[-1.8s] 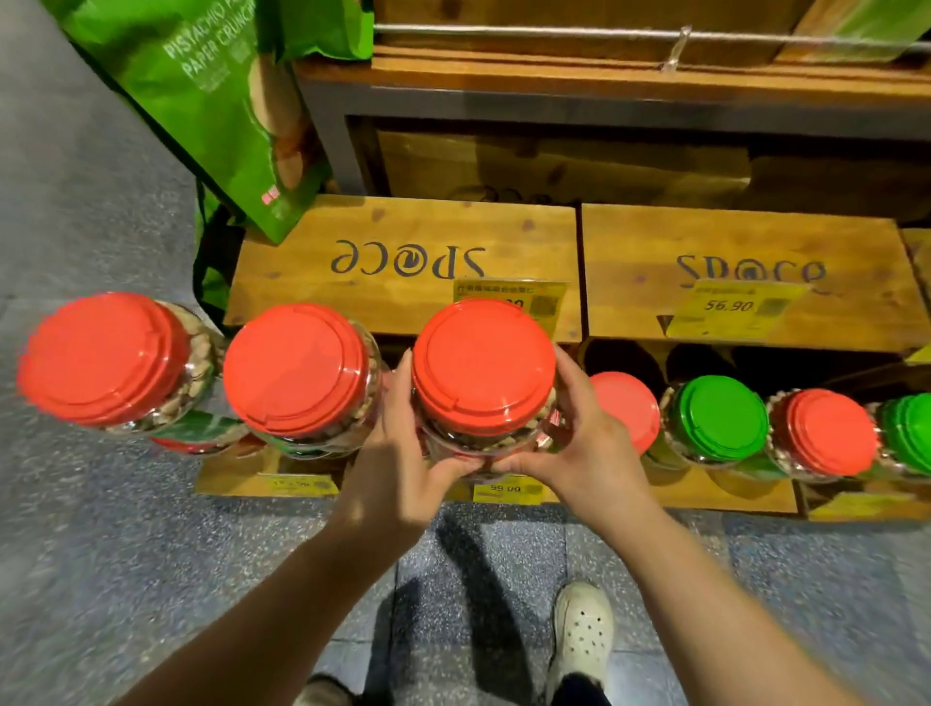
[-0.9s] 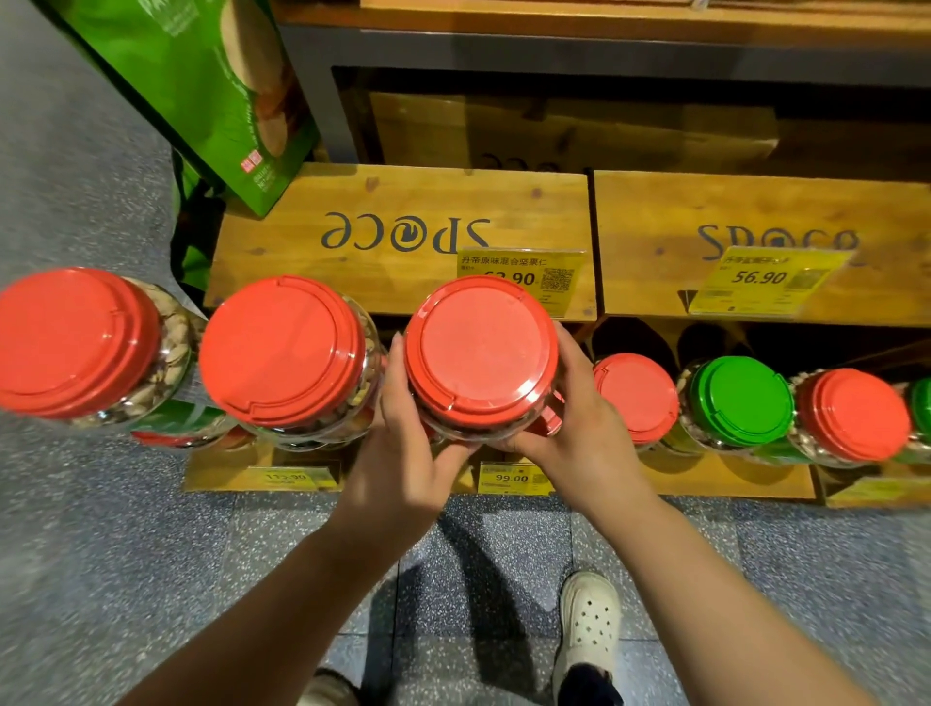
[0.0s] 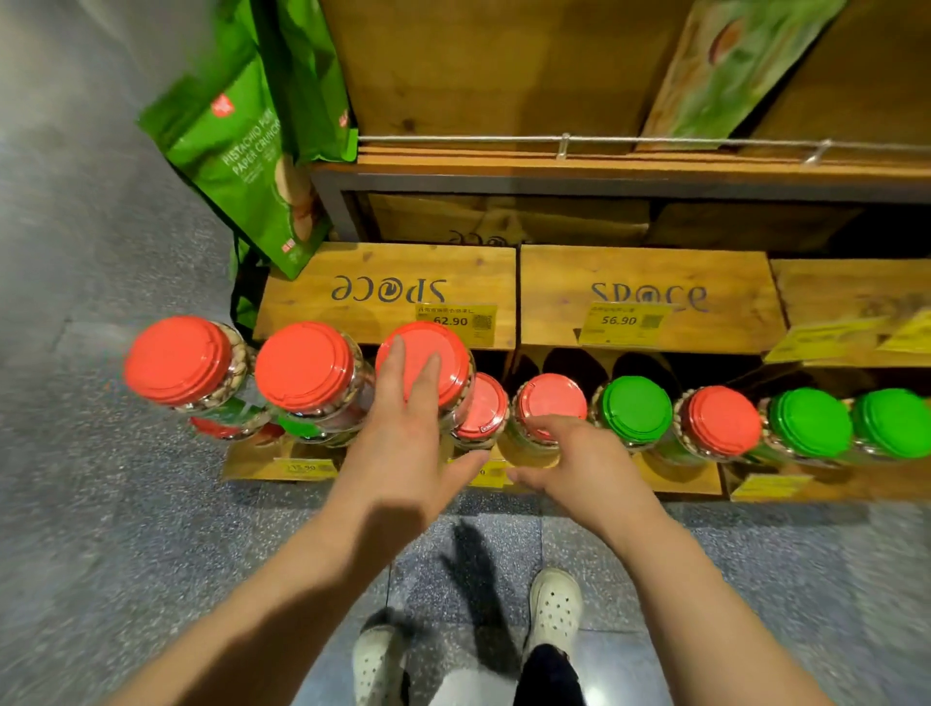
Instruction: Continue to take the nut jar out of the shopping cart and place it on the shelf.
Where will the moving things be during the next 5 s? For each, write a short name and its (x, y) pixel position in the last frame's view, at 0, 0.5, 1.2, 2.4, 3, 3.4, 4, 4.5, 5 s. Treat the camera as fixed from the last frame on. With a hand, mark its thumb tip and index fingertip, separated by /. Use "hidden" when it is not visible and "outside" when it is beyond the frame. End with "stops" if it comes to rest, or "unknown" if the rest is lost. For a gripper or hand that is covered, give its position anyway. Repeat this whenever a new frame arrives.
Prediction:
left hand: (491, 442)/(428, 333) (545, 616)/(528, 415) unknown
right hand: (509, 473)/(526, 411) (568, 613)/(615, 459) unknown

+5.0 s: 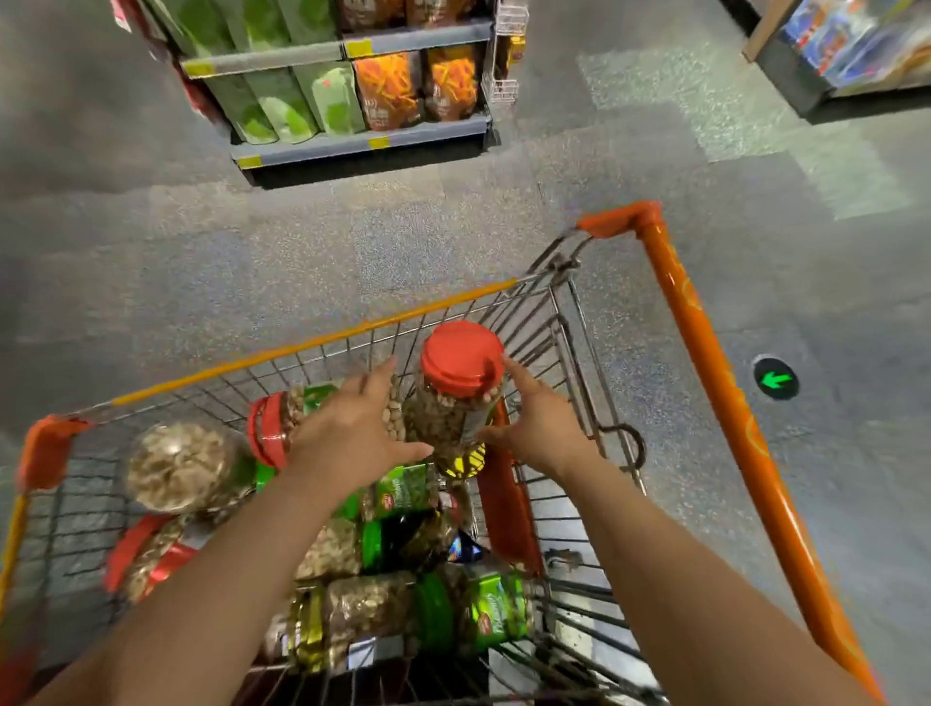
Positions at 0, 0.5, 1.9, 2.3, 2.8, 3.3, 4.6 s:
red-lidded clear pistachio jar: (454, 387) (457, 384) (458, 421) hidden hidden hidden hidden
left hand: (439, 447)/(391, 348) (451, 433)/(413, 339) (491, 513)/(338, 307) unknown
right hand: (475, 436)/(502, 352) (457, 421)/(500, 340) (480, 543)/(522, 291) unknown

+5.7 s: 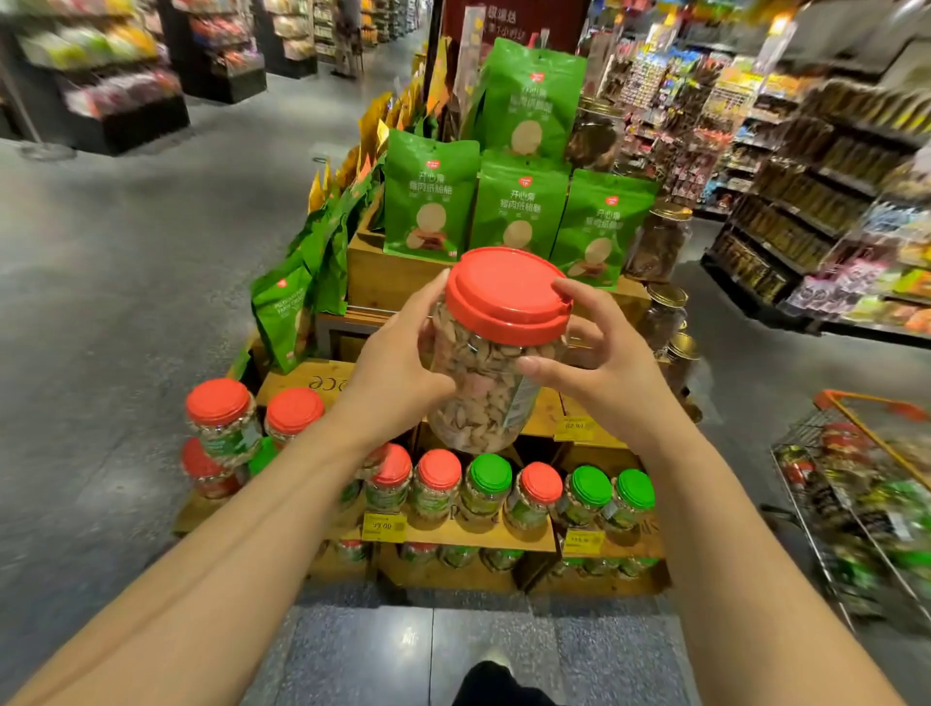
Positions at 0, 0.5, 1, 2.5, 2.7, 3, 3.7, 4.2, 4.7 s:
red-lidded clear pistachio jar: (493, 349) (479, 351) (454, 386) (427, 429) stops
left hand: (451, 384)/(446, 269) (448, 388)/(434, 296) (448, 423)/(416, 355) unknown
right hand: (516, 361)/(552, 274) (488, 366)/(512, 299) (463, 405)/(476, 354) (432, 448)/(440, 414) (433, 450)/(441, 414) (430, 451)/(441, 415) (468, 437)/(477, 399) (548, 448)/(561, 402) (756, 501)/(768, 462)

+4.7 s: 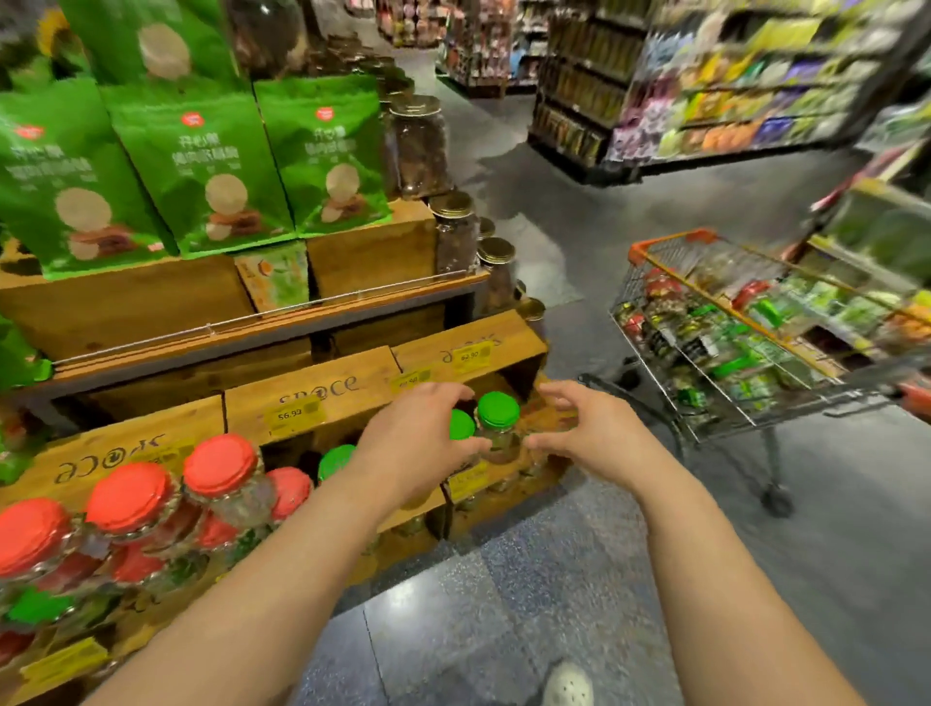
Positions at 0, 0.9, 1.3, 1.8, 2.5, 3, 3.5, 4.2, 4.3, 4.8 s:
red-lidded pistachio jar with green label: (771, 309) (771, 309) (771, 309) (771, 309) (771, 309) (771, 309) (774, 307) (786, 284) (788, 272) (760, 218)
left hand: (495, 438)/(475, 382) (822, 348)/(793, 309) (778, 255)/(766, 229) (766, 242)/(755, 221) (779, 269)/(756, 257) (777, 292)/(739, 284) (772, 303)/(749, 294) (800, 266)/(761, 265) (800, 259)/(766, 251) (773, 205)/(723, 195)
right hand: (522, 445)/(535, 387) (840, 365)/(849, 328) (801, 275)/(819, 254) (810, 262)/(832, 253) (814, 293)/(829, 293) (791, 315)/(805, 315) (784, 305)/(792, 310) (791, 294)/(804, 293) (795, 278)/(806, 281) (761, 237)/(789, 224)

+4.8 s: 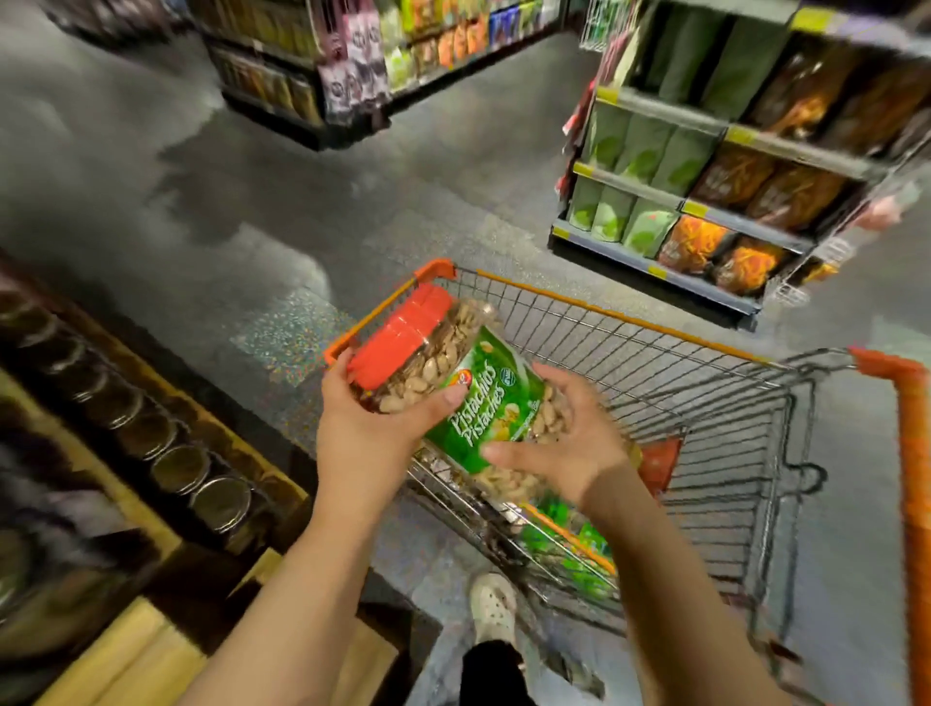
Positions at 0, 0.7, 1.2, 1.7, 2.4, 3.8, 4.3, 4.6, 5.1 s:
red-lidded pistachio jar with green label: (465, 393) hidden hidden hidden hidden outside outside outside outside

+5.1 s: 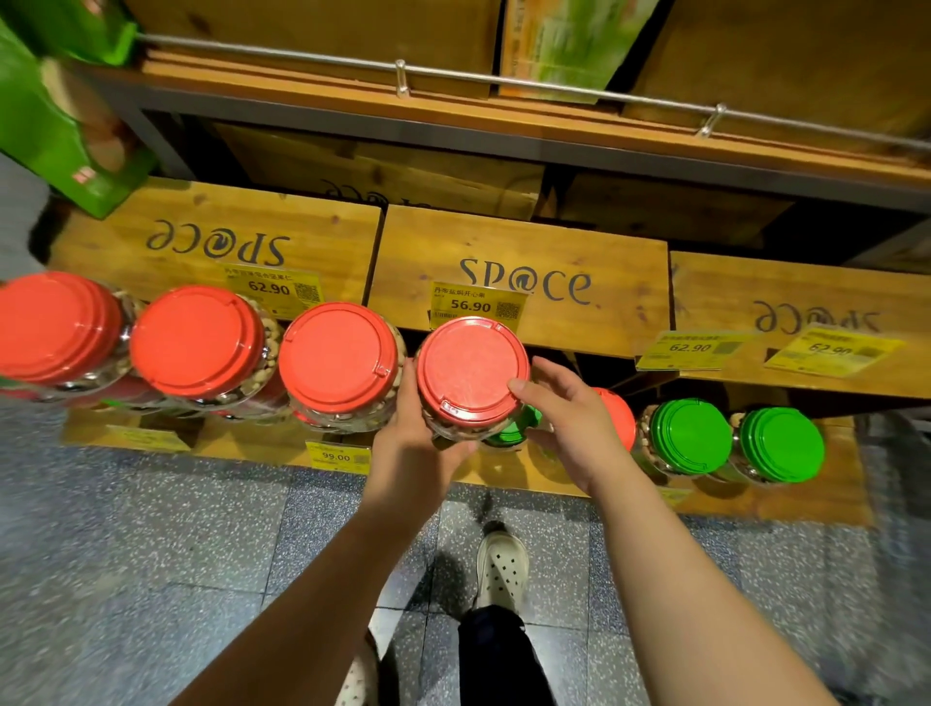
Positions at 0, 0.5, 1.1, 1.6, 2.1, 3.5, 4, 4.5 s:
left hand: (472, 450)/(403, 357) (472, 528)/(408, 375) unknown
right hand: (504, 376)/(524, 352) (538, 449)/(564, 417) unknown

